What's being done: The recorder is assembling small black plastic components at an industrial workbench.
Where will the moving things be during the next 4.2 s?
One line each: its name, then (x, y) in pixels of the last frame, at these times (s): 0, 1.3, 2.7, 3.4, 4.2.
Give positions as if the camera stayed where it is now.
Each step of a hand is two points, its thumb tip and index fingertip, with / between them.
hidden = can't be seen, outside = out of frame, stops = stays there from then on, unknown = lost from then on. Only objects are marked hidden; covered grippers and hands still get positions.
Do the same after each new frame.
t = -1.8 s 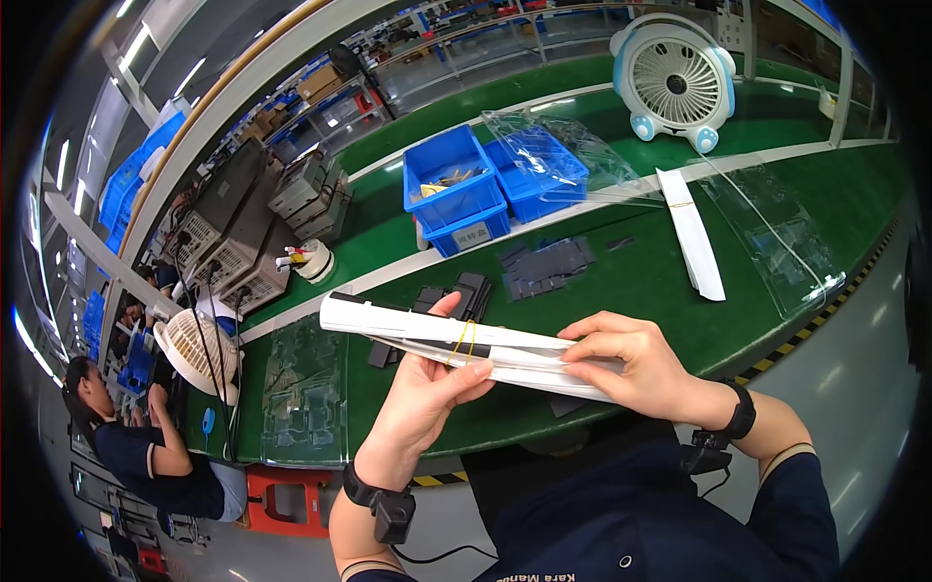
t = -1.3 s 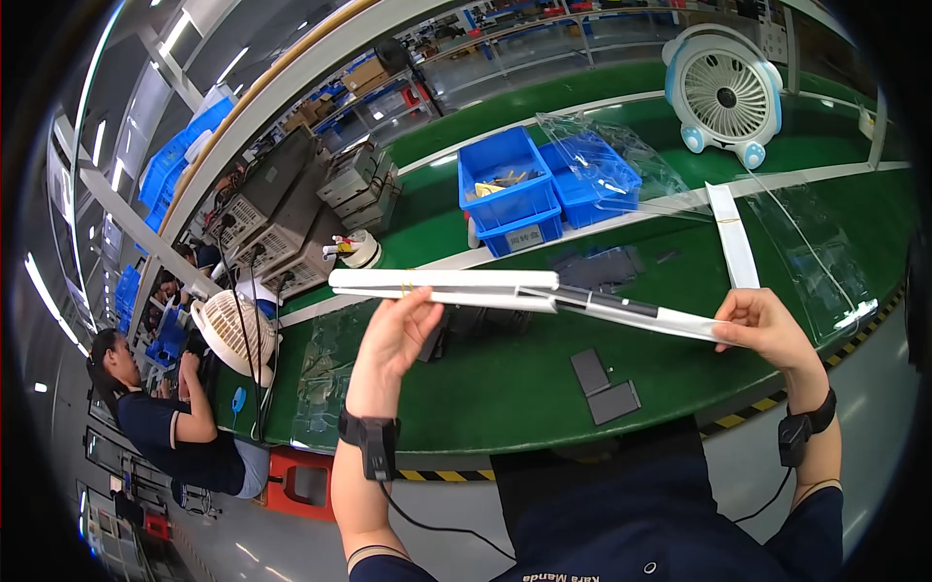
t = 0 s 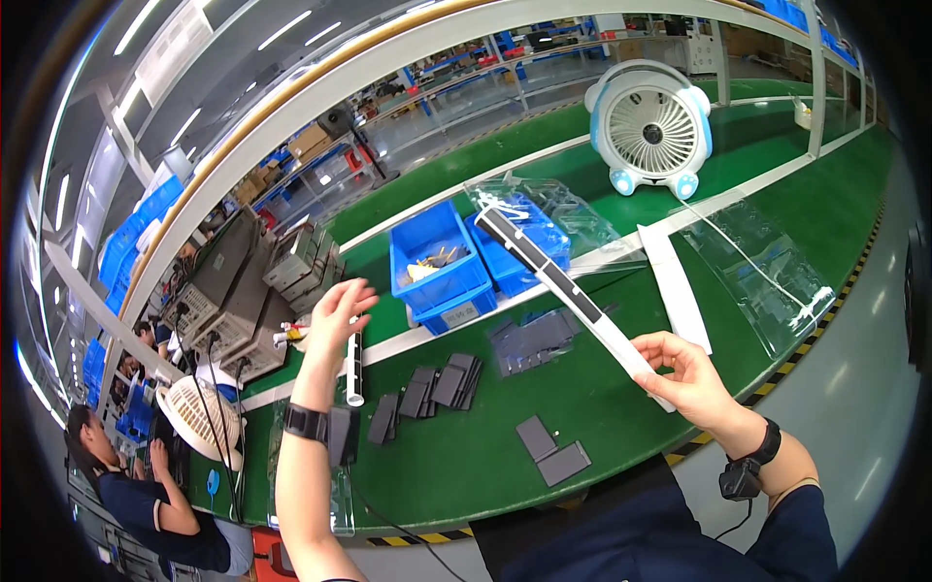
white backing strip with black tape pieces: (572, 297) (461, 432) (462, 429) (462, 421) (461, 419)
small black tape piece: (495, 224) (552, 387) (530, 398) (503, 416) (503, 413)
left hand: (356, 282)/(362, 280) (465, 452)/(461, 425) (481, 429)/(480, 421) (485, 430)/(486, 412) (491, 425)/(492, 414)
right hand: (636, 378)/(625, 348) (534, 420)/(529, 405) (521, 426)/(517, 406) (518, 421)/(511, 404) (515, 414)/(508, 403)

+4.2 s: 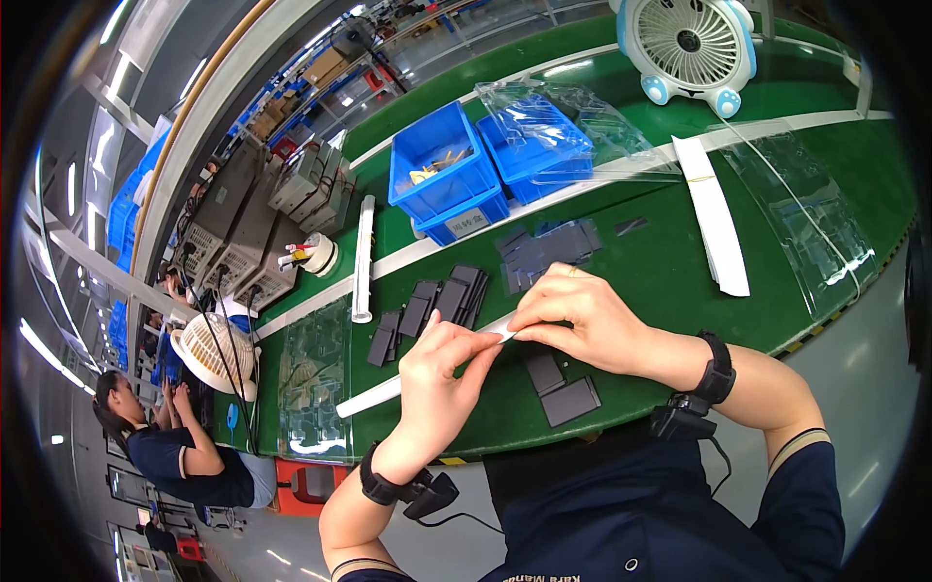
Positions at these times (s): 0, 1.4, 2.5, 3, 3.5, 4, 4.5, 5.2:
white backing strip with black tape pieces: (473, 338) (322, 323) stops
small black tape piece: (510, 336) hidden (572, 406) (593, 386) (596, 379) (589, 377) (575, 407) (571, 403)
left hand: (495, 348)/(496, 336) (561, 433)/(544, 373) (572, 433)/(555, 380) (576, 436)/(554, 381) (573, 436)/(555, 381) (538, 421)/(551, 381) (569, 431)/(555, 379) (569, 433)/(554, 381)
right hand: (523, 338)/(515, 324) (593, 382)/(566, 309) (616, 431)/(560, 421) (611, 439)/(564, 392) (608, 438)/(569, 393) (603, 433)/(567, 399) (615, 429)/(560, 428) (610, 431)/(557, 422)

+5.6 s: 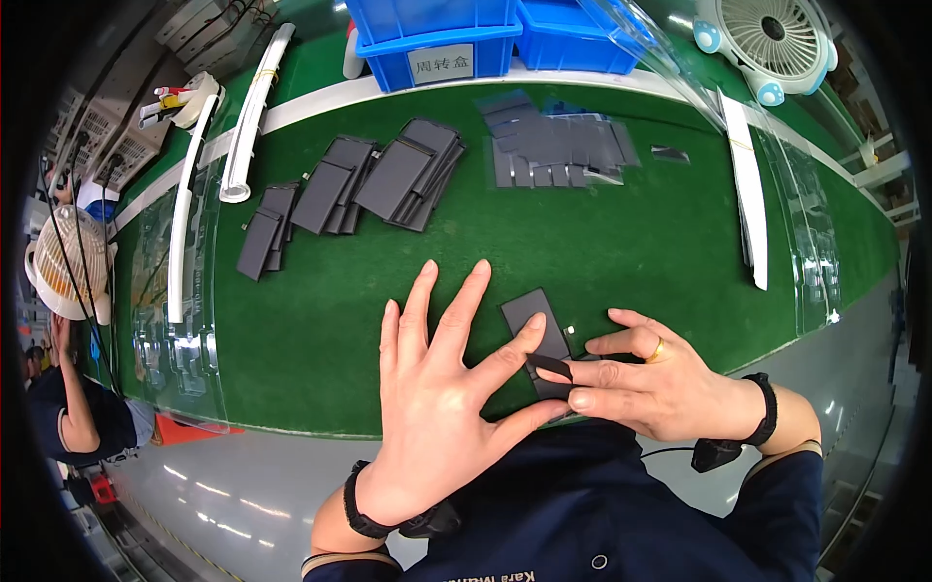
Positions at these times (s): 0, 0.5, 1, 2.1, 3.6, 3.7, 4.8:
small black tape piece: (550, 365) (547, 365) (640, 269) (629, 275) hidden hidden (596, 150)
right hand: (594, 405)/(543, 404) (589, 409)/(545, 395) (586, 406)/(644, 294) (611, 376)/(603, 326) (580, 359)/(567, 329) (585, 355)/(562, 310) (588, 339)/(594, 174)

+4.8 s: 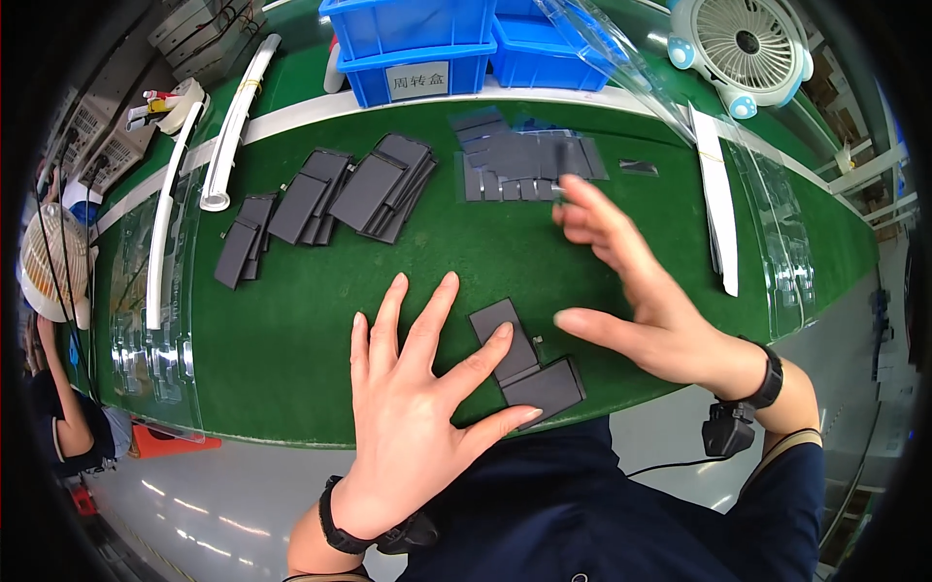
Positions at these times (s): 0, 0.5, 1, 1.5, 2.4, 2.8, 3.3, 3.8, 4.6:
small black tape piece: (565, 163) (565, 320) (533, 376) (526, 365) (534, 369) (668, 229) hidden hidden hidden
right hand: (558, 348)/(562, 186) (578, 422)/(547, 319) (575, 411)/(527, 406) (576, 406)/(522, 390) (572, 409)/(524, 379) (606, 416)/(628, 247) (591, 372)/(593, 340) (529, 369)/(534, 366) (525, 368)/(541, 370)

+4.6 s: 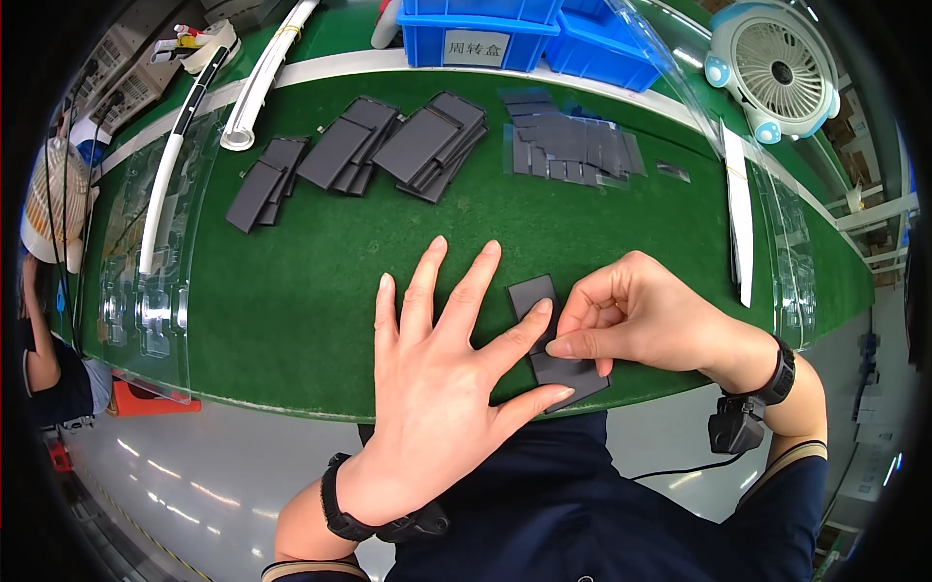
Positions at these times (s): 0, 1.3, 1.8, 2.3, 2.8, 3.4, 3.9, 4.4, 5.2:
right hand: (552, 351)/(565, 355) (553, 353)/(566, 356) (561, 359)/(568, 340) (590, 419)/(582, 385) (589, 407)/(593, 357) (588, 347)/(598, 344) (583, 350)/(599, 346) (562, 347)/(592, 339) (556, 357)/(586, 336)

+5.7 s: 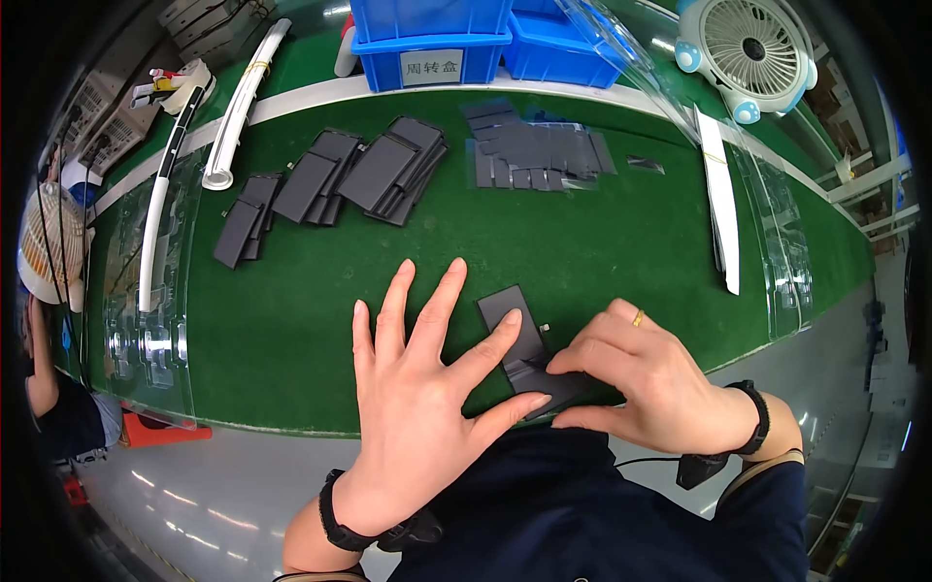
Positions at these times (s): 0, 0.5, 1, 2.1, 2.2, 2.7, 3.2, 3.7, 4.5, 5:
small black tape piece: (534, 365) (532, 368) (529, 360) (529, 365) (532, 364) (529, 360) (528, 366) (535, 359) (546, 337) (572, 336)
black L-shaped battery component: (529, 359) (528, 361) (527, 359) (524, 358) (527, 357) (529, 356) (526, 358) (529, 356) (548, 330) (548, 329)
right hand: (571, 423)/(559, 373) (565, 408)/(563, 364) (529, 353)/(566, 334) (569, 408)/(571, 371) (569, 404)/(571, 366) (550, 343)/(575, 336) (525, 365)/(582, 330) (536, 368)/(578, 329) (593, 345)/(589, 324) (588, 337)/(565, 324)

